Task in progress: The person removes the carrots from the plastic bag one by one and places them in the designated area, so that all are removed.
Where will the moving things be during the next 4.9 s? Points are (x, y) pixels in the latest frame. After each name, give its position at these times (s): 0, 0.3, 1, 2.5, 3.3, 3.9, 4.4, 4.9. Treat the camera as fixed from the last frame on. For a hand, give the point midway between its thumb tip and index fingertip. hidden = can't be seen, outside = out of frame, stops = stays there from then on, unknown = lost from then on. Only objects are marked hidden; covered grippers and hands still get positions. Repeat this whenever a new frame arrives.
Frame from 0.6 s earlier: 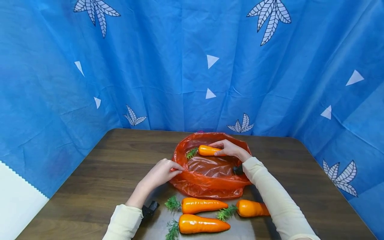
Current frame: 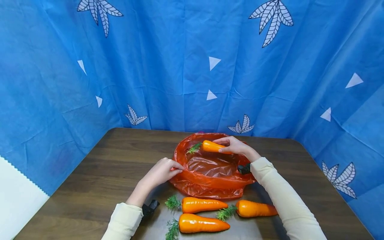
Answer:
orange carrot with green leaves: (214, 147) (218, 146) (229, 150) (260, 216) (258, 228) stops
right hand: (216, 147) (219, 146) (232, 151) (263, 216) (262, 229) (260, 229) (262, 227) (271, 218)

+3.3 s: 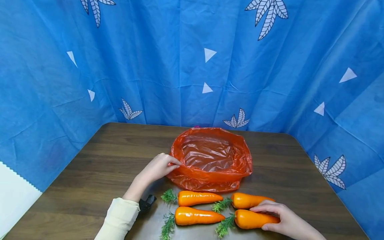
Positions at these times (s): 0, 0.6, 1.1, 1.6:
right hand: (258, 220) (256, 221) (259, 218) (267, 210)

